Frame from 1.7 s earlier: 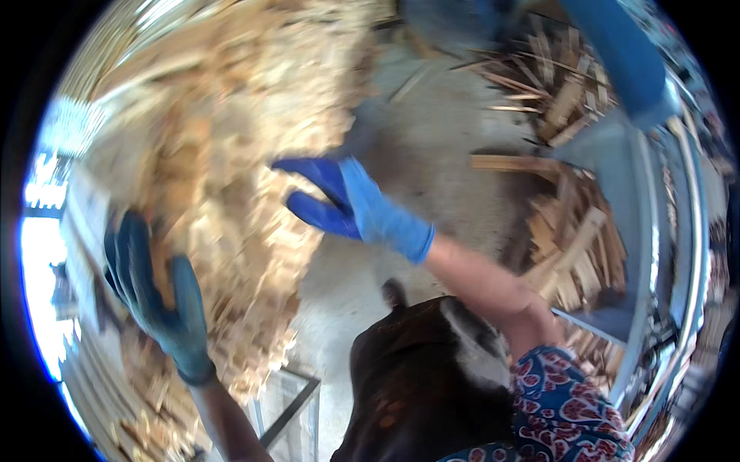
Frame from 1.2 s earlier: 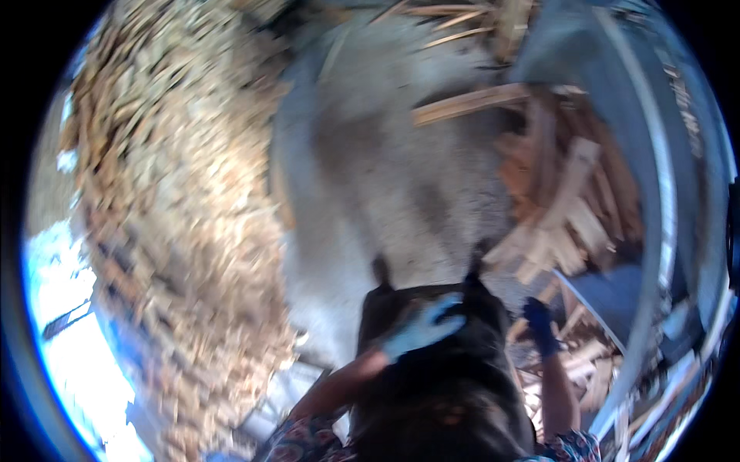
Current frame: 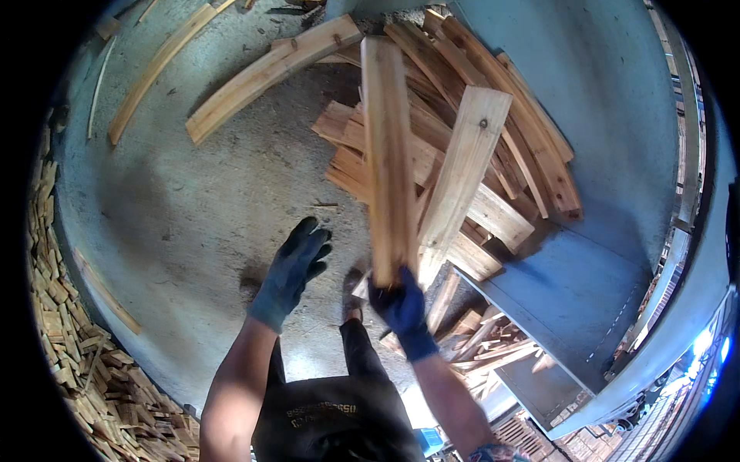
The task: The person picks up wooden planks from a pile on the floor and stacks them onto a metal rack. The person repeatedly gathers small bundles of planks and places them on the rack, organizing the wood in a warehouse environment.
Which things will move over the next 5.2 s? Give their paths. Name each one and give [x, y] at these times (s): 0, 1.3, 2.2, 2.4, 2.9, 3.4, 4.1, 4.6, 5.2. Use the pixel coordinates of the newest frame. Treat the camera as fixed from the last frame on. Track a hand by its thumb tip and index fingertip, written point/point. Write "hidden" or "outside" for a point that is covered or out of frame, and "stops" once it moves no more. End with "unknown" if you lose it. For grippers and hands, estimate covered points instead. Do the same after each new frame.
reddish striped wooden plank: [390, 162] [401, 218] [410, 192] [419, 190] [404, 217] [382, 217] [370, 227] [358, 229] [191, 449]
pale knotted wooden plank: [462, 179] [454, 215] [430, 177] [430, 178] [406, 195] [391, 200] [378, 213] [372, 229] [276, 270]
bundle of wooden planks: [422, 167] [422, 167] [422, 167] [422, 167] [422, 167] [444, 171] [416, 202] [394, 205] [348, 312]
left hand: [311, 239]/[320, 232] [392, 282]/[389, 274] [435, 244]/[422, 240] [422, 237]/[425, 234] [409, 252]/[408, 244] [407, 260]/[397, 248] [372, 272]/[366, 263] [360, 266]/[361, 259] [328, 372]/[336, 353]
right hand: [406, 268]/[386, 256] [423, 280]/[418, 277] [527, 202]/[530, 193] [523, 206]/[526, 193] [495, 250]/[490, 237] [500, 222]/[507, 208] [462, 255]/[454, 250] [442, 262]/[429, 261] [389, 391]/[387, 364]

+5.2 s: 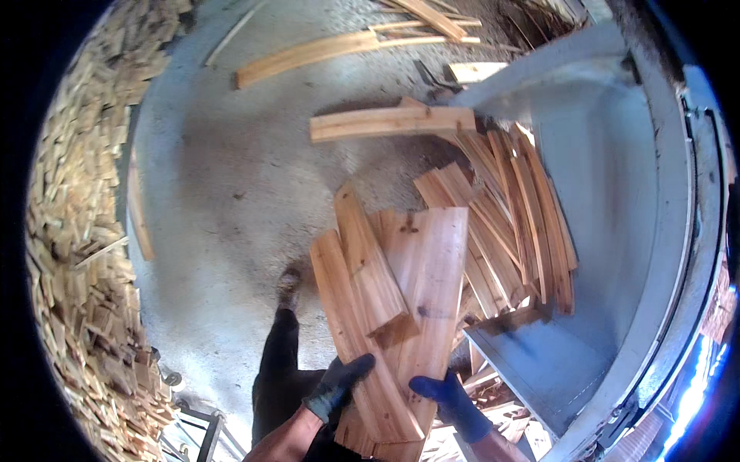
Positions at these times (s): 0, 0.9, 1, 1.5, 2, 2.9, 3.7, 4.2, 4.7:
right hand: [413, 384]/[412, 367] outside unknown

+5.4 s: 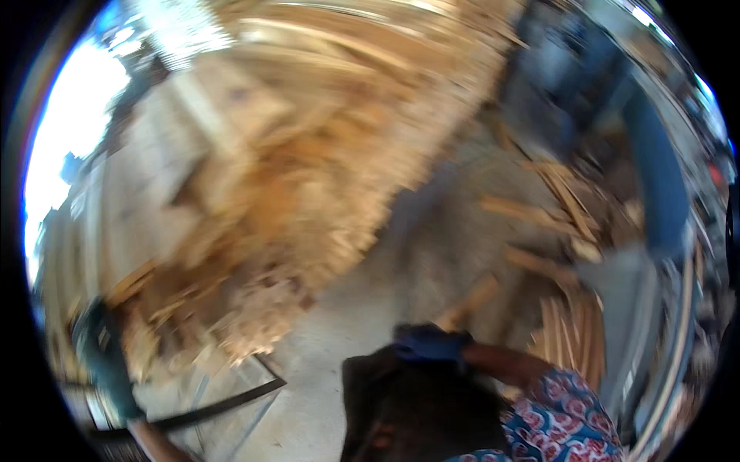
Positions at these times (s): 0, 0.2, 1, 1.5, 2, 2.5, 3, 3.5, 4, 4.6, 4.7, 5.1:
pale knotted wooden plank: [468, 304] [468, 304] [468, 304] [468, 304] [471, 292] [490, 243] [480, 219] [469, 235] [502, 206] [555, 281] [556, 295] hidden
tan wooden plank: [541, 266] [541, 266] [541, 266] [541, 266] [540, 268] [505, 245] [480, 224] [463, 248] [492, 216] [553, 286] [557, 298] [558, 334]
golden wooden plank: [523, 211] [523, 211] [523, 211] [523, 211] [523, 211] [523, 211] [523, 211] [517, 215] [546, 202] [562, 284] [564, 296] [567, 333]
left hand: [103, 329]/[95, 310] [170, 310]/[140, 294] [503, 313]/[497, 279] [479, 315]/[471, 285] [463, 314]/[459, 291] [496, 250]/[495, 258] [475, 218]/[482, 225] [460, 229]/[460, 242] [492, 183]/[495, 193] [550, 274]/[550, 283] [557, 289]/[555, 295] [566, 350]/[562, 336]
right hand: [399, 354]/[400, 349] [415, 343]/[413, 337] [529, 349]/[527, 345] [544, 300]/[550, 281] [549, 285]/[549, 267] [512, 277]/[521, 259] [525, 234]/[529, 219] [521, 226]/[519, 208] [546, 214]/[545, 211] [562, 307]/[568, 302] [563, 321]/[569, 317] [595, 369]/[607, 360]

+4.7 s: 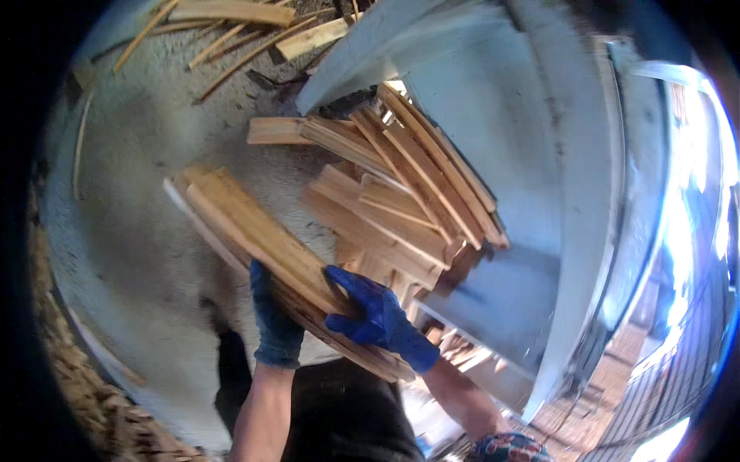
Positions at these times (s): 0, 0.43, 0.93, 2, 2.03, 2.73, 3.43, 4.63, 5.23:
tan wooden plank: [275, 275] [355, 233] [353, 231] hidden hidden hidden hidden hidden hidden
golden wooden plank: [283, 256] [367, 214] [367, 213] [340, 230] [342, 229] [293, 216] stops
pair of long wooden planks: [449, 162] [449, 162] [452, 164] [448, 218] [450, 220] [394, 209] [367, 231] [344, 234] [344, 235]
left hand: [255, 266]/[273, 246] [393, 237]/[367, 217] [377, 237]/[370, 222] [369, 245]/[342, 233] [367, 245]/[340, 232] [395, 248]/[340, 230] [378, 244]/[334, 231] [369, 240]/[341, 240] [376, 261]/[365, 264]
right hand: [331, 319]/[338, 267] [467, 207]/[479, 183] [469, 200]/[480, 182] [455, 279]/[463, 268] [456, 286]/[463, 274] [403, 309]/[403, 289] [377, 231]/[394, 204] [448, 311]/[454, 295] [428, 315]/[428, 314]

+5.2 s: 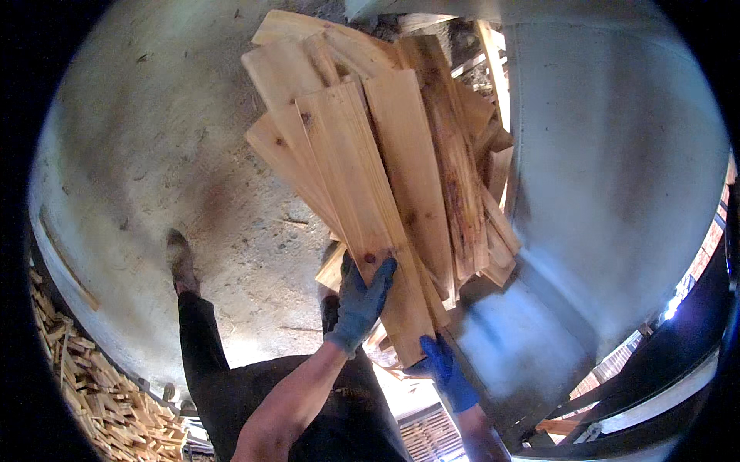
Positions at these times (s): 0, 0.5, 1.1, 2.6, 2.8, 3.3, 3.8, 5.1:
pair of long wooden planks: [358, 208] [341, 222] [331, 209] [303, 222] [304, 220] [300, 216] [284, 227] hidden
bundle of wooden planks: [405, 173] [405, 173] [384, 169] [369, 182] [364, 184] [361, 181] [339, 192] hidden
thick wooden plank: [497, 225] [497, 225] hidden [500, 224] [461, 206] [437, 180] [399, 189] hidden
left hand: [388, 262]/[373, 256] [299, 222]/[295, 208] [335, 215]/[307, 201] [285, 221]/[306, 213] [281, 221]/[301, 212] [283, 222]/[304, 213] [264, 224]/[292, 216] unknown
right hand: [425, 342]/[425, 335] [466, 301]/[490, 296] [471, 184]/[470, 172] [501, 218]/[511, 209] [479, 212]/[478, 194] [457, 207]/[456, 194] [429, 246]/[419, 232] unknown

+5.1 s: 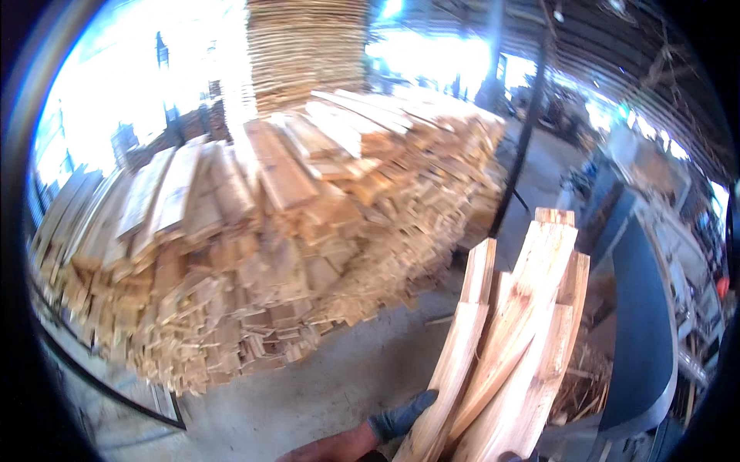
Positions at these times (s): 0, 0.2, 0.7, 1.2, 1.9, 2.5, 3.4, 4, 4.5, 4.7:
pair of long wooden planks: [457, 352] [405, 307] [222, 194] [196, 194] [210, 128] [210, 128] [210, 128] hidden hidden hidden
bundle of wooden planks: [515, 346] [480, 282] [290, 180] [274, 188] [268, 160] [261, 144] [279, 142] hidden hidden hidden
thick wooden plank: [567, 329] [548, 251] [313, 147] [324, 139] [324, 139] [324, 139] [324, 139] hidden hidden hidden
left hand: [433, 393]/[443, 399] [389, 326]/[417, 324] [212, 112]/[211, 120] [212, 167]/[209, 148] [223, 238]/[221, 219] [258, 221]/[239, 186] [269, 213]/[257, 182] [345, 376]/[348, 352] outside outside
right hand: [505, 457]/[508, 445] [522, 391]/[529, 367] [294, 114]/[309, 108] [374, 196]/[373, 181] [311, 232]/[319, 210] [322, 216]/[326, 177] [322, 235]/[334, 200] outside outside outside

